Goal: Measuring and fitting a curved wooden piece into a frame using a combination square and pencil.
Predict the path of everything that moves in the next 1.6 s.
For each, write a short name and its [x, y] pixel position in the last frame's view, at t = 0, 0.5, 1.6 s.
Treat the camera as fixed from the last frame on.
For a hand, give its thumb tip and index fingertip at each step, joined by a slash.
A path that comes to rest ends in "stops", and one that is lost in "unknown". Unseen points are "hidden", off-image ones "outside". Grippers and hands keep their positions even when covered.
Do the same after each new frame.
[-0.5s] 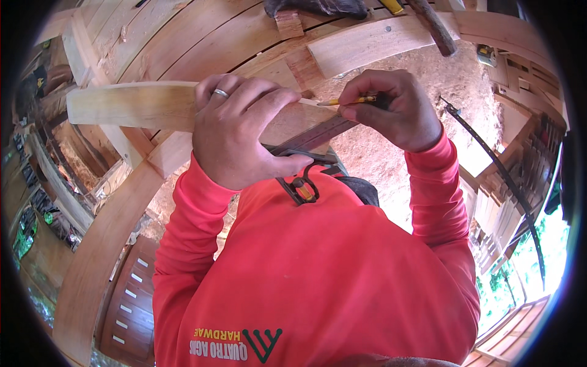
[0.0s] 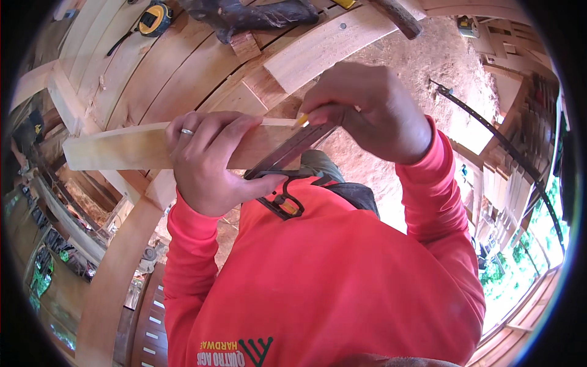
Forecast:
combination square: [280, 167] [275, 179] [276, 172]
right hand: [315, 114]/[312, 101] [274, 151]/[268, 151] [314, 123]/[289, 126]

